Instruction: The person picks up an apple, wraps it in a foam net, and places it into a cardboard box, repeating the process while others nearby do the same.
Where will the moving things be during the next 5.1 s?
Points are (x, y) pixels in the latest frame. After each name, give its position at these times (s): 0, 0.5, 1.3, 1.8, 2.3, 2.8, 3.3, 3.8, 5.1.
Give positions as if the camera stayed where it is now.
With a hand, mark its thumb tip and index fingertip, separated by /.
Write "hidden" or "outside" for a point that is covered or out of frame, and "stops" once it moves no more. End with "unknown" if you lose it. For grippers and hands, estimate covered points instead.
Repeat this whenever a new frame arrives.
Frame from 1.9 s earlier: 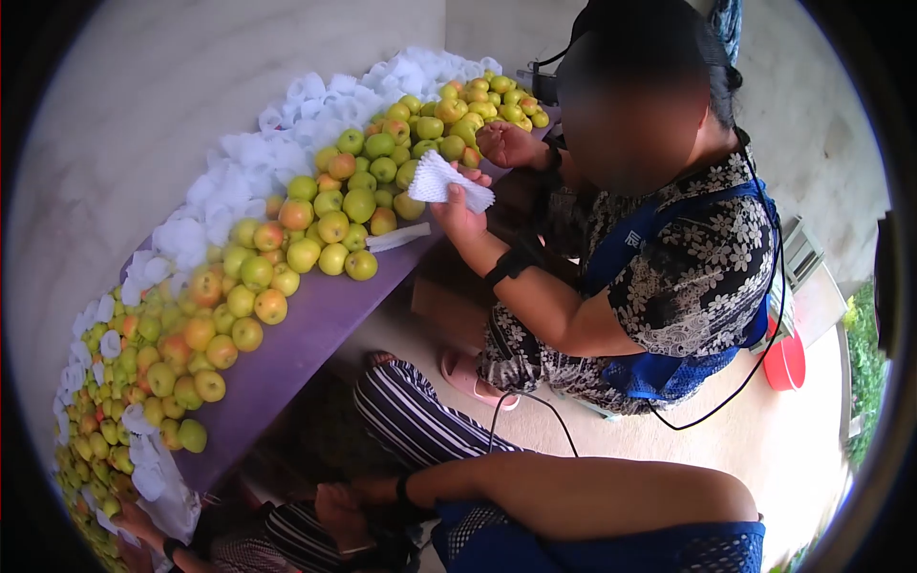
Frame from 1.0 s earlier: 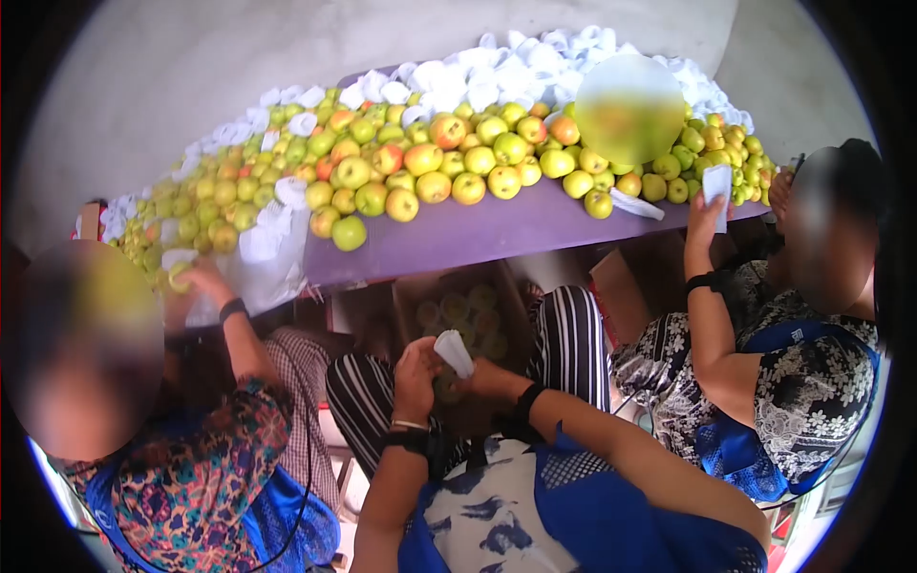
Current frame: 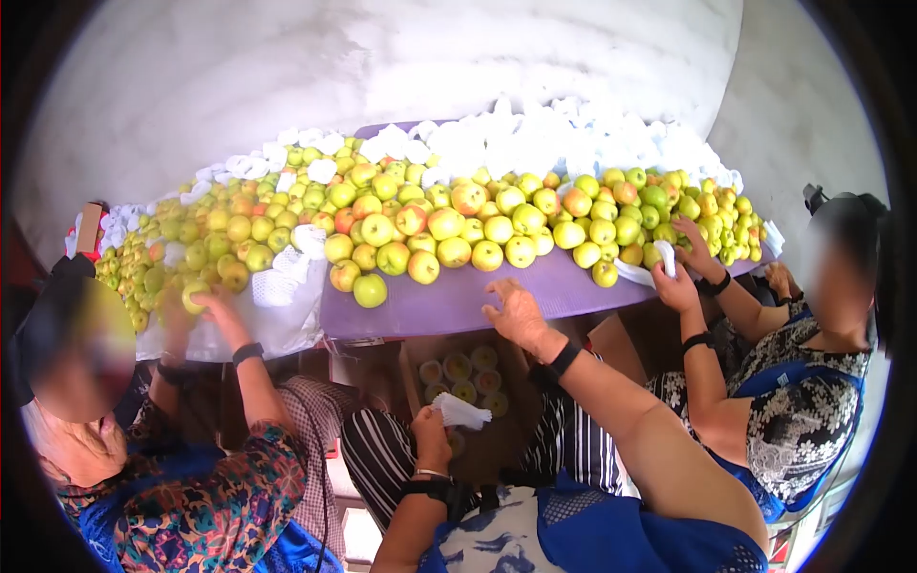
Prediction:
yellow apple: (446, 223) (444, 222) (478, 293) (487, 374) (489, 381) (467, 411) (468, 406) (469, 401) (452, 399)
white foam net sleeve: (460, 413) (458, 401) (467, 405) (448, 406) (446, 407) (447, 403) (444, 407) (454, 400) (453, 389)
right hand: (486, 311)/(492, 291) (437, 227)/(436, 209) (498, 278)/(471, 278) (506, 372)/(481, 366) (515, 360)/(474, 381) (483, 401)/(456, 404) (474, 398)/(463, 397) (468, 415)/(471, 388) (470, 405)/(470, 386)

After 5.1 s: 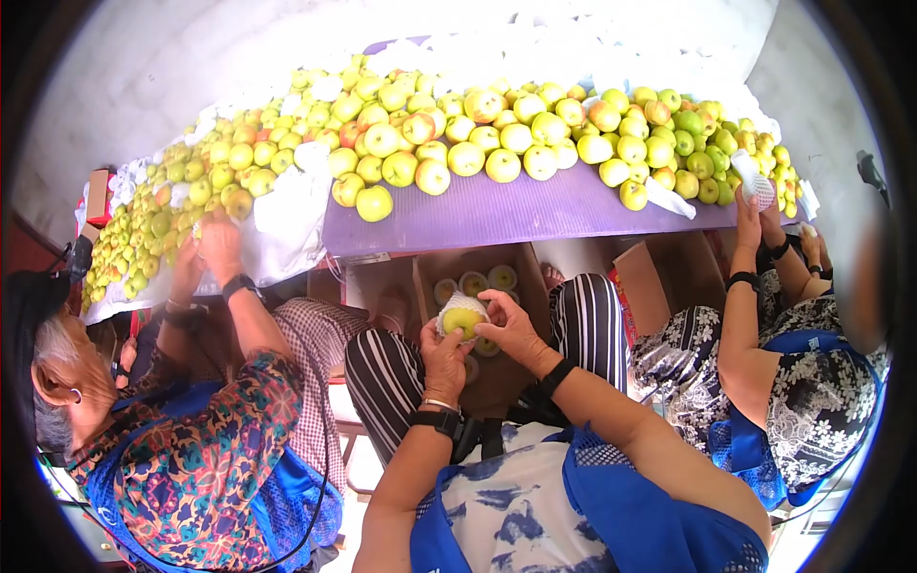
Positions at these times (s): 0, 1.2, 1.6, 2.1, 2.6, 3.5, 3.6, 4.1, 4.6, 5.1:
yellow apple: (461, 321) (451, 326) (462, 332) (468, 332) (462, 326) (469, 328) (475, 332) (476, 342) (470, 340) (477, 344)
white foam net sleeve: (461, 309) (453, 315) (468, 323) (474, 323) (460, 319) (464, 337) (469, 340) (472, 349) stops
left hand: (457, 330)/(444, 315) (456, 328)/(442, 315) (463, 331)/(455, 319) (468, 333)/(457, 318) (461, 329)/(450, 318) (440, 327)/(455, 310) (445, 327)/(459, 311) (448, 327)/(468, 318) (446, 329)/(467, 316) (442, 323)/(473, 323)
right hand: (479, 328)/(480, 306) (476, 342)/(476, 307) (490, 308)/(500, 301) (486, 308)/(486, 305) (472, 332)/(469, 321) (495, 317)/(495, 301) (495, 314)/(493, 298) (490, 310)/(488, 320) (491, 311)/(488, 319) (483, 355)/(468, 319)

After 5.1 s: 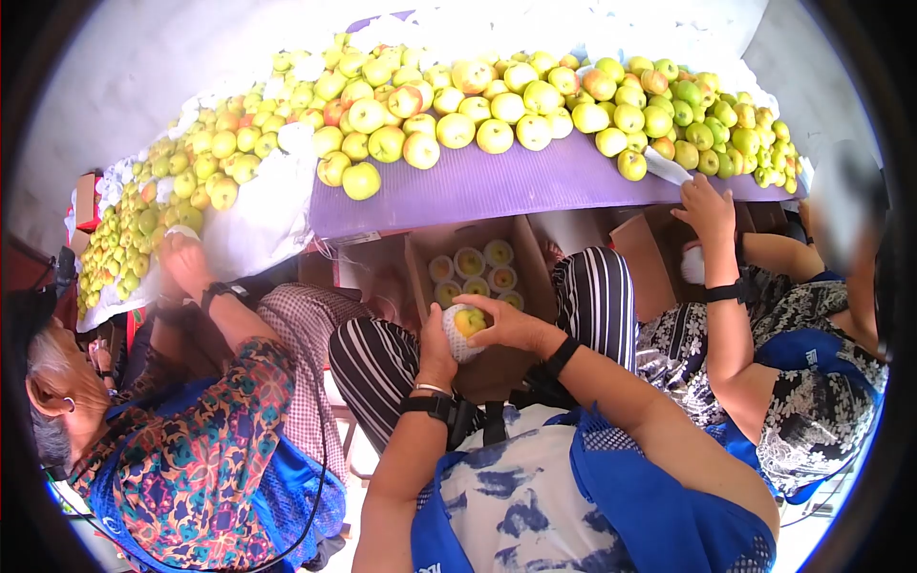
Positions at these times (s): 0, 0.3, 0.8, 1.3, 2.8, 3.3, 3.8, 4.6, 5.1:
yellow apple: (467, 325) (479, 275) (495, 346) (493, 352) hidden hidden hidden hidden hidden
white foam net sleeve: (460, 334) (471, 277) (493, 345) (492, 351) hidden hidden hidden hidden hidden
white foam net sleeve: hidden hidden hidden hidden hidden (502, 20) (495, 15) (465, 299) (456, 312)
left hand: (431, 304)/(464, 303) (406, 307)/(428, 310) (389, 309)/(413, 306) (401, 292)/(422, 292) (423, 300)/(442, 304) (423, 296)/(441, 301) (430, 294)/(447, 299) (446, 308)/(447, 293) (437, 308)/(446, 294)
right hand: (473, 338)/(457, 300) (478, 279)/(484, 260) (487, 340)/(505, 332) (484, 353)/(501, 339) (501, 71)/(505, 66) (499, 53)/(504, 50) (495, 28)/(501, 19) (477, 308)/(480, 295) (487, 294)/(479, 297)

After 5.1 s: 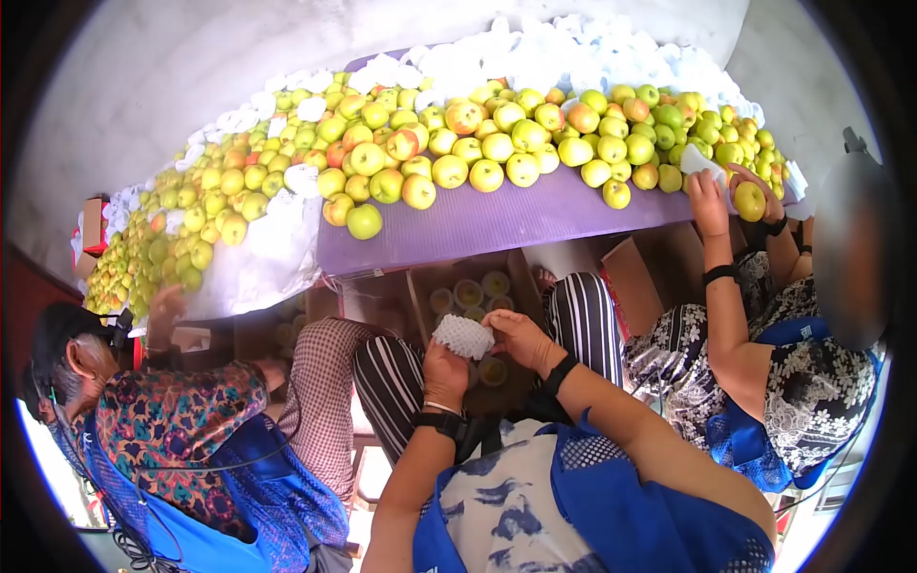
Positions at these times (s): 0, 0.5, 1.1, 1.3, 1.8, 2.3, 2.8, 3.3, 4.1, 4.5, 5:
white foam net sleeve: (463, 337) (466, 345) (473, 337) (485, 337) (486, 338) (483, 335) (481, 349) (466, 347) (460, 354) (451, 341) hidden
left hand: (445, 334)/(452, 320) (446, 338)/(449, 336) (452, 336)/(452, 332) (458, 337)/(461, 330) (453, 333)/(470, 317) (476, 339)/(470, 323) (484, 342)/(472, 324) (466, 338)/(456, 329) (439, 325)/(445, 327) (447, 335)/(458, 365) (448, 343)/(450, 369)
right hand: (491, 318)/(484, 321) (483, 341)/(487, 330) (496, 328)/(495, 320) (501, 317)/(499, 314) (501, 308)/(483, 312) (497, 321)/(488, 322) (486, 341)/(482, 339) (467, 368)/(463, 330) (470, 379)/(468, 377) (454, 384)/(458, 373) (443, 372)/(448, 370)

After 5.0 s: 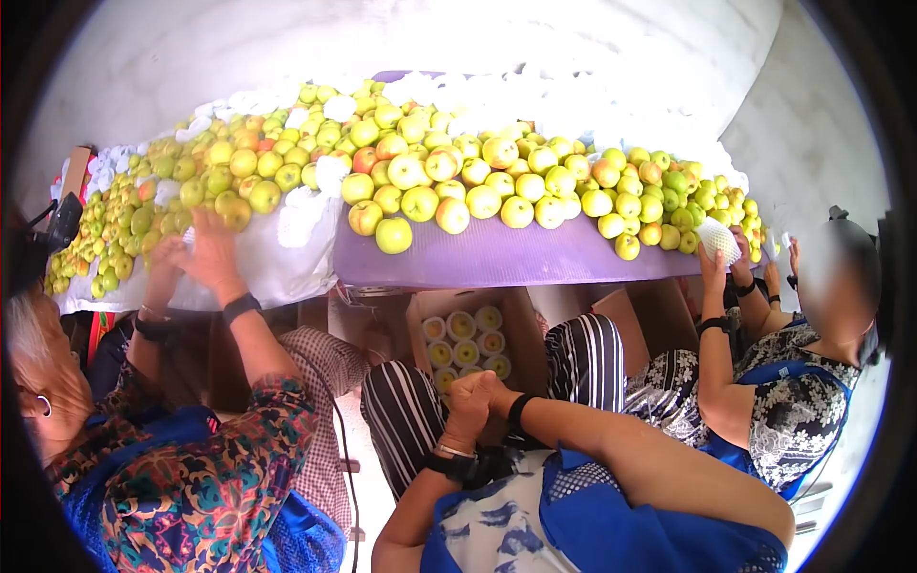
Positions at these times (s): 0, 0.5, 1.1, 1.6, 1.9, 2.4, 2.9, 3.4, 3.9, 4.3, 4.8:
red-blushed yellow apple: (453, 215) (453, 215) (453, 215) (453, 215) (453, 215) (453, 215) (453, 215) (450, 220) (463, 244) (479, 284) (501, 369)
white foam net sleeve: hidden hidden (467, 369) (469, 373) (482, 364) (502, 361) (487, 364) (475, 358) (471, 359) (465, 364) (475, 367)
left hand: (489, 371)/(483, 397) (461, 364)/(467, 393) (466, 364)/(467, 353) (441, 363)/(454, 355) (460, 362)/(466, 358) (499, 375)/(480, 363) (475, 363)/(476, 363) (462, 359)/(464, 361) (460, 359)/(461, 364) (458, 363)/(457, 367) (471, 365)/(467, 368)
right hand: (456, 400)/(459, 399) (454, 392)/(462, 393) (483, 405)/(483, 405) (505, 381)/(500, 373) (512, 367)/(505, 360) (511, 356)/(512, 350) (493, 342)/(492, 339) (449, 227)/(447, 193) (463, 238)/(466, 225) (488, 297)/(484, 271) (528, 370)/(501, 361)

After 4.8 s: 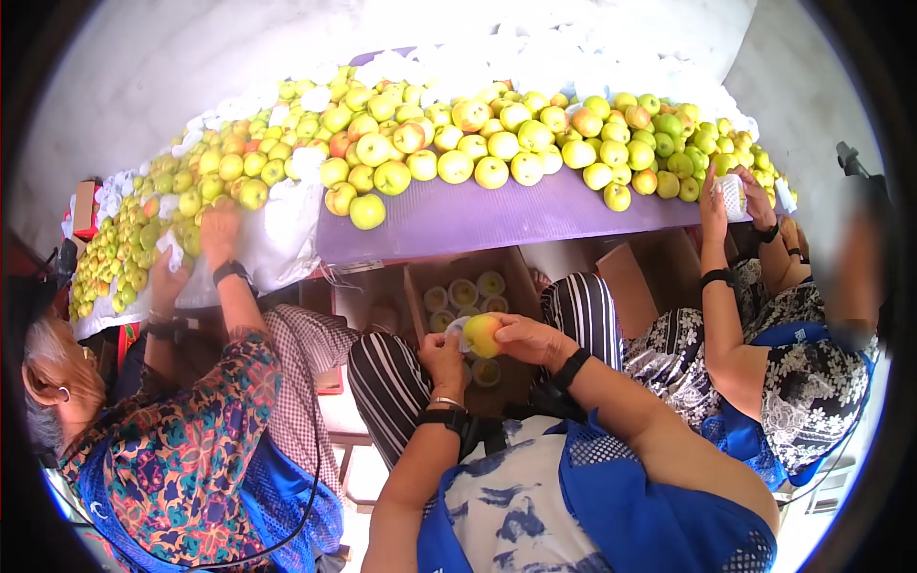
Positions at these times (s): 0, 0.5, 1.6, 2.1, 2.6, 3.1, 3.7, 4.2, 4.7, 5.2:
red-blushed yellow apple: (483, 334) (482, 327) (473, 334) (466, 331) (462, 334) (468, 326) (469, 336) (480, 340) (469, 335) (468, 319)
white foam net sleeve: (458, 334) (463, 338) (472, 329) (469, 325) (473, 321) (483, 314) (480, 329) (489, 332) (473, 323) (469, 324)
left hand: (454, 331)/(450, 335) (463, 338)/(462, 340) (471, 338)/(463, 329) (466, 336)/(452, 321) (466, 330)/(457, 321) (469, 324)/(464, 315) (467, 336)/(461, 325) (477, 340)/(468, 325) (461, 334)/(458, 322) (448, 325)/(459, 312)
right hand: (497, 333)/(473, 325) (488, 331)/(477, 320) (485, 347)/(484, 309) (489, 329)/(488, 316) (490, 334)/(488, 323) (518, 286)/(516, 290) (500, 312)/(498, 311) (494, 323)/(494, 319) (479, 345)/(474, 332) (489, 344)/(489, 334)

